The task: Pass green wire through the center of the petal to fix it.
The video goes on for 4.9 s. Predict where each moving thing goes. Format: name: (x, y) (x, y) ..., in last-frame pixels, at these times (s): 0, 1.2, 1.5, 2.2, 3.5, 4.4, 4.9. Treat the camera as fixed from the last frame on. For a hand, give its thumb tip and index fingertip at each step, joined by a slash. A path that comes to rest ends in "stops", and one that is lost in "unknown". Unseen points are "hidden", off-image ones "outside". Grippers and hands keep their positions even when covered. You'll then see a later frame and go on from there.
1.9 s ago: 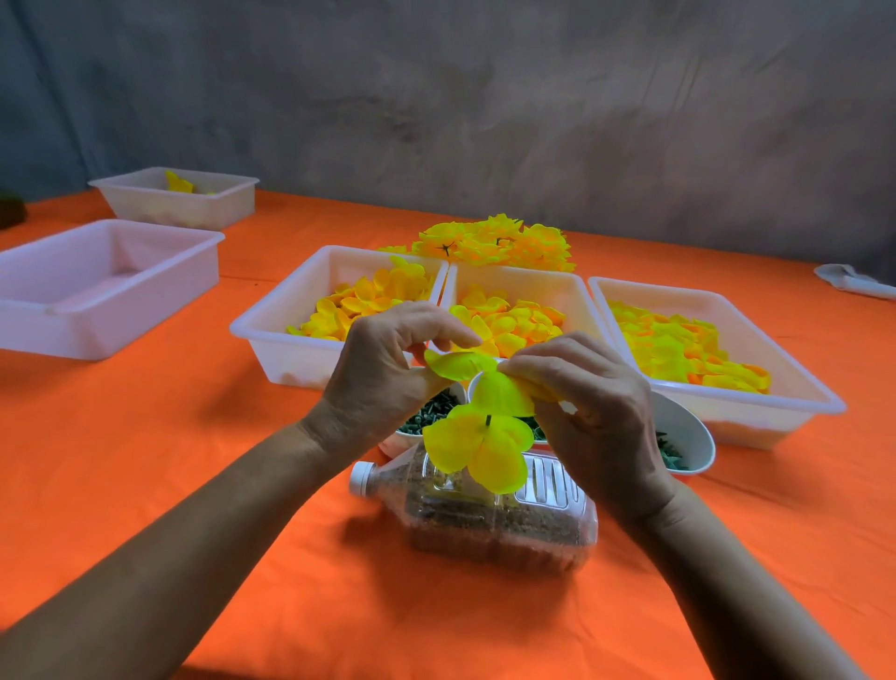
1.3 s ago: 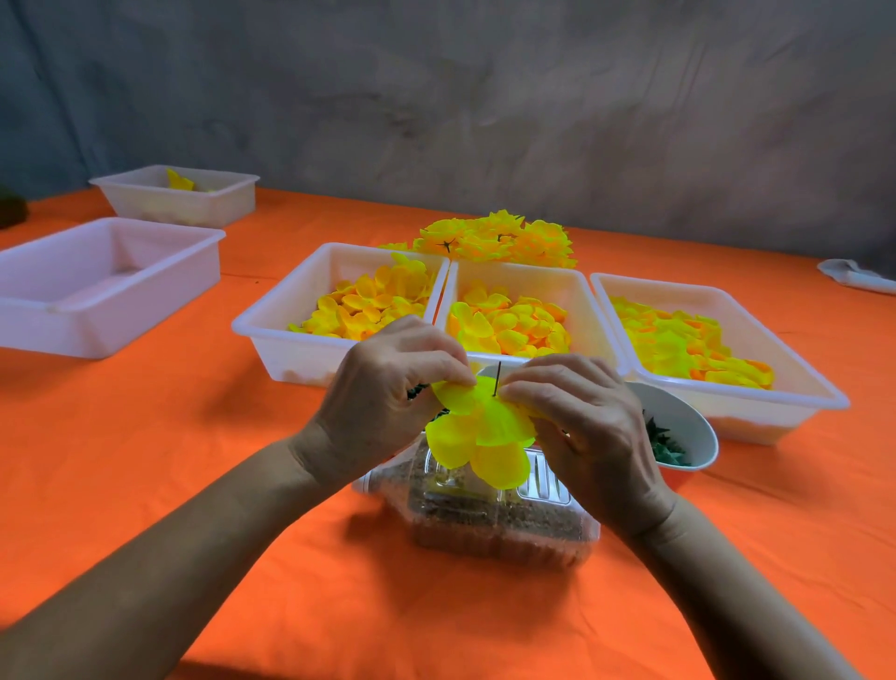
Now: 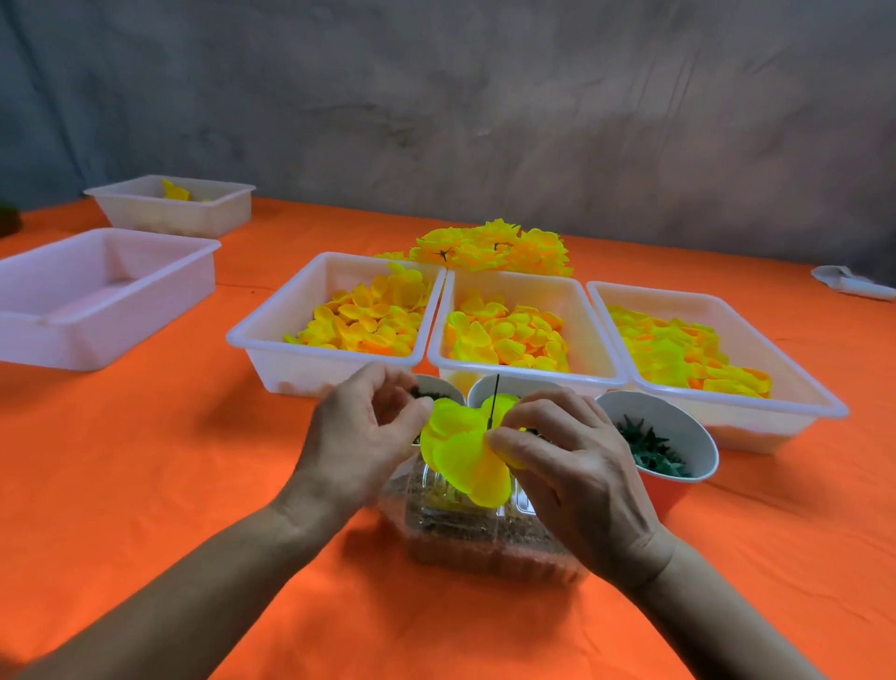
yellow fabric petal piece: (480, 440) (481, 446) (482, 441) (482, 458) (498, 459) (509, 449) (505, 451)
left hand: (426, 399)/(426, 386) (495, 428)/(496, 422) (491, 426)/(488, 421) (498, 432)/(487, 429) (495, 440)/(489, 441) (510, 435)/(493, 438) (503, 438)/(492, 437)
right hand: (502, 431)/(495, 433) (487, 436)/(492, 448) (482, 440)/(486, 425) (483, 438)/(490, 433) (537, 410)/(535, 413) (671, 370)/(649, 351) (686, 339)/(692, 343)

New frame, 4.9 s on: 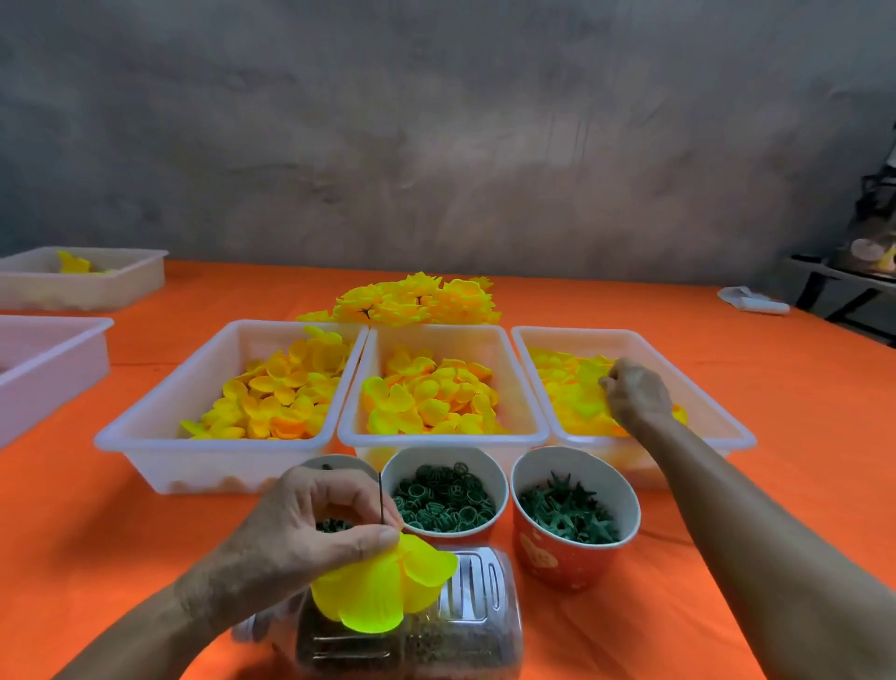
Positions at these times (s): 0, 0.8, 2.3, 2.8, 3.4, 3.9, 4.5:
yellow fabric petal piece: (385, 572) (381, 564) (328, 608) stops
yellow-green four-lobed fabric petal piece: hidden (523, 344) (369, 466) (372, 473) (376, 502) (385, 510) (389, 512)
left hand: (398, 542)/(388, 539) (396, 536)/(396, 522) (372, 472)/(364, 452) (369, 484)/(371, 456) (369, 476)/(367, 485) (363, 496)/(360, 495) (352, 507)/(362, 508)
right hand: (604, 380)/(612, 383) (528, 335)/(528, 331) (390, 460)/(385, 454) (397, 462)/(387, 458) (395, 480)/(397, 479) (422, 490)/(404, 466) (388, 509)/(411, 442)

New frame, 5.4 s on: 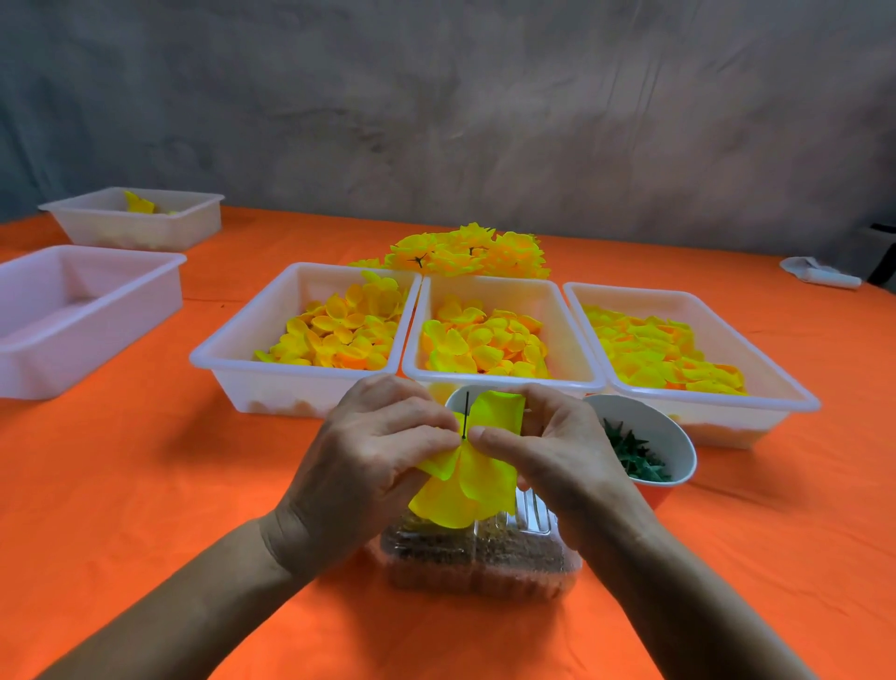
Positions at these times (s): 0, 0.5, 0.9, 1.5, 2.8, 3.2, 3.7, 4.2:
yellow-green four-lobed fabric petal piece: (470, 443) (471, 445) (471, 451) (469, 456) (484, 457) stops
left hand: (435, 437)/(450, 435) (453, 434)/(448, 448) (448, 439)/(449, 451) (471, 436)/(452, 451) (480, 446)/(460, 451) stops
right hand: (464, 434)/(468, 411) (463, 447)/(470, 406) (461, 450)/(478, 415) (460, 451)/(481, 413) (655, 380)/(651, 386) (641, 389)/(644, 389) (642, 362)/(657, 384) (688, 318)/(679, 334)

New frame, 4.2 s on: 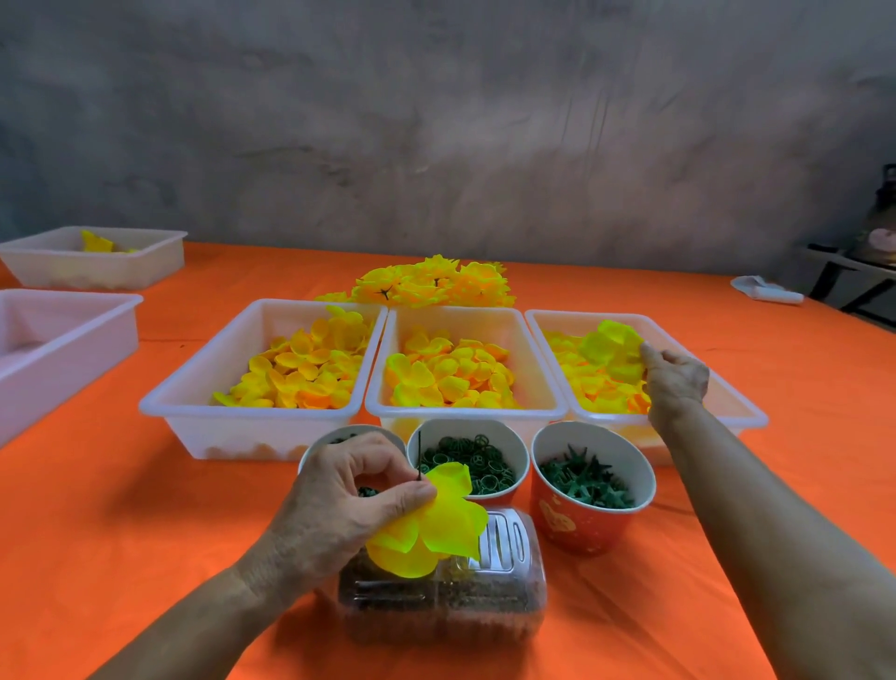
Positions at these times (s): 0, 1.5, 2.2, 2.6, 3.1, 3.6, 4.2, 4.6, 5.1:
yellow-green four-lobed fabric petal piece: (434, 508) (391, 542) stops
yellow-green four-lobed fabric petal piece: (616, 351) (417, 396) (431, 395) (428, 401) (419, 430) (420, 440) stops
left hand: (434, 494)/(421, 493) (395, 361)/(411, 360) (416, 398)/(406, 336) (424, 411)/(422, 397) (412, 422)/(413, 418) (420, 433)/(413, 422) (423, 427)/(418, 424) stops
right hand: (641, 342)/(634, 358) (458, 389)/(446, 376) (445, 404)/(455, 334) (434, 417)/(434, 366) (425, 444)/(417, 409) (425, 447)/(411, 413) (422, 433)/(421, 411) (418, 438)/(416, 422) (414, 435)/(408, 416)

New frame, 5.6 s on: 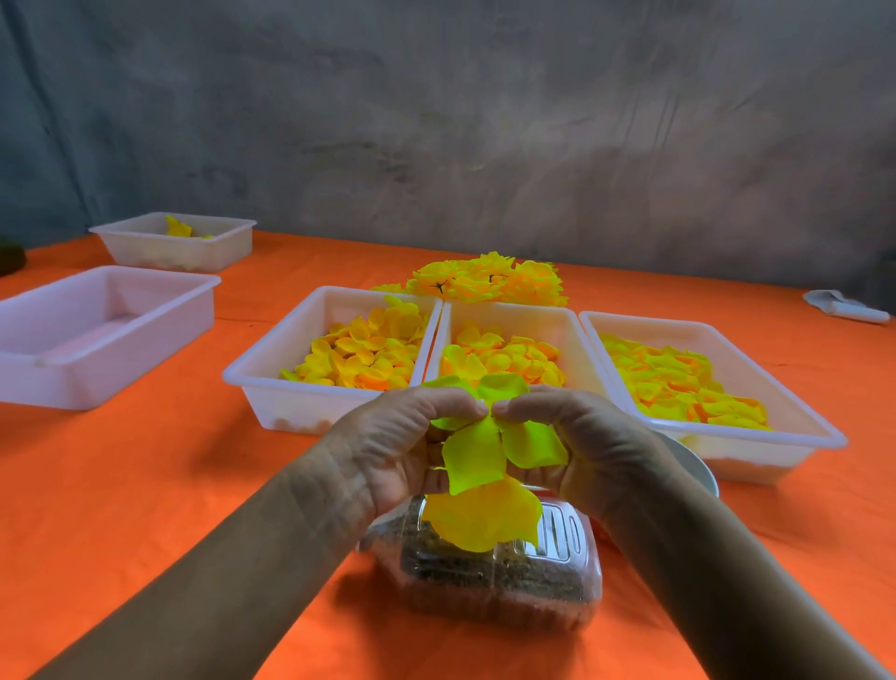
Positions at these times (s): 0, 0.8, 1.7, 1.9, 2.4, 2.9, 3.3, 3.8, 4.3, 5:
yellow-green four-lobed fabric petal piece: (491, 423) (492, 438) (485, 465) (485, 467) (484, 479) (484, 478) (484, 481) (491, 494) stops
left hand: (491, 413)/(497, 420) (485, 423)/(488, 420) (475, 455)/(461, 445) (477, 456)/(465, 445) (478, 471)/(474, 464) (472, 468)/(441, 465) (473, 474)/(431, 474) (503, 476)/(493, 468) (504, 482)/(486, 481) (506, 480)/(485, 481)
right hand: (483, 416)/(483, 398) (488, 428)/(488, 399) (478, 451)/(482, 412) (480, 453)/(482, 413) (479, 468)/(481, 422) (489, 470)/(488, 437) (488, 473)/(499, 443) (499, 473)/(508, 446) (650, 376)/(649, 372) (671, 405)/(660, 410)

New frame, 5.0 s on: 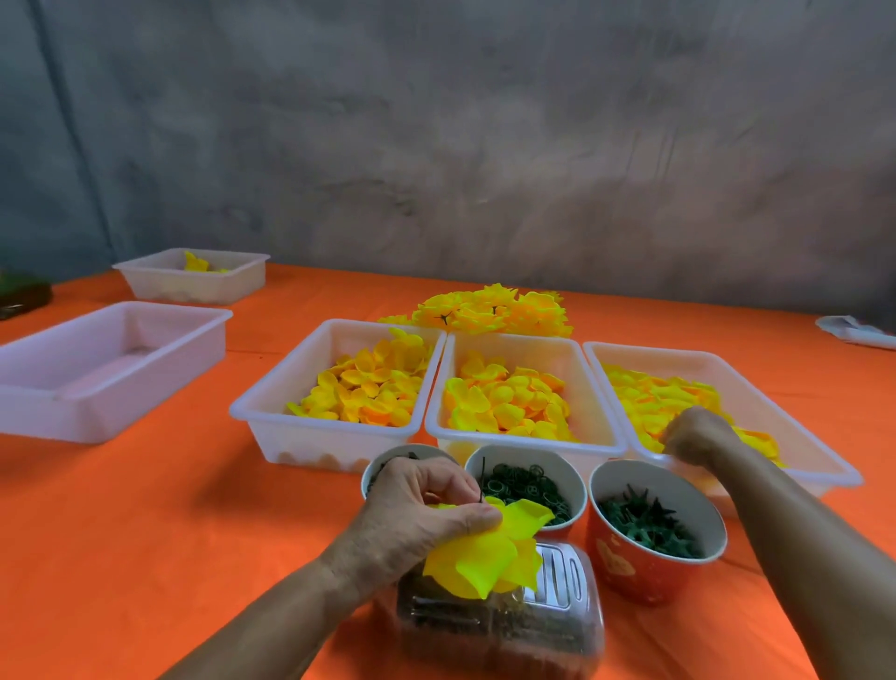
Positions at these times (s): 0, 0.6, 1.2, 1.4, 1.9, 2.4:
yellow-green four-lobed fabric petal piece: hidden (712, 397) (623, 375) (581, 394) (546, 422) (533, 397)
left hand: (502, 522)/(481, 523) (499, 519)/(479, 522) (499, 519)/(477, 518) (499, 519)/(481, 521) (482, 504)/(485, 495) (467, 395)/(471, 418)
right hand: (677, 438)/(667, 443) (702, 406)/(705, 401) (607, 377)/(613, 385) (565, 401)/(572, 416) (533, 424)/(533, 420) (524, 411)/(521, 395)

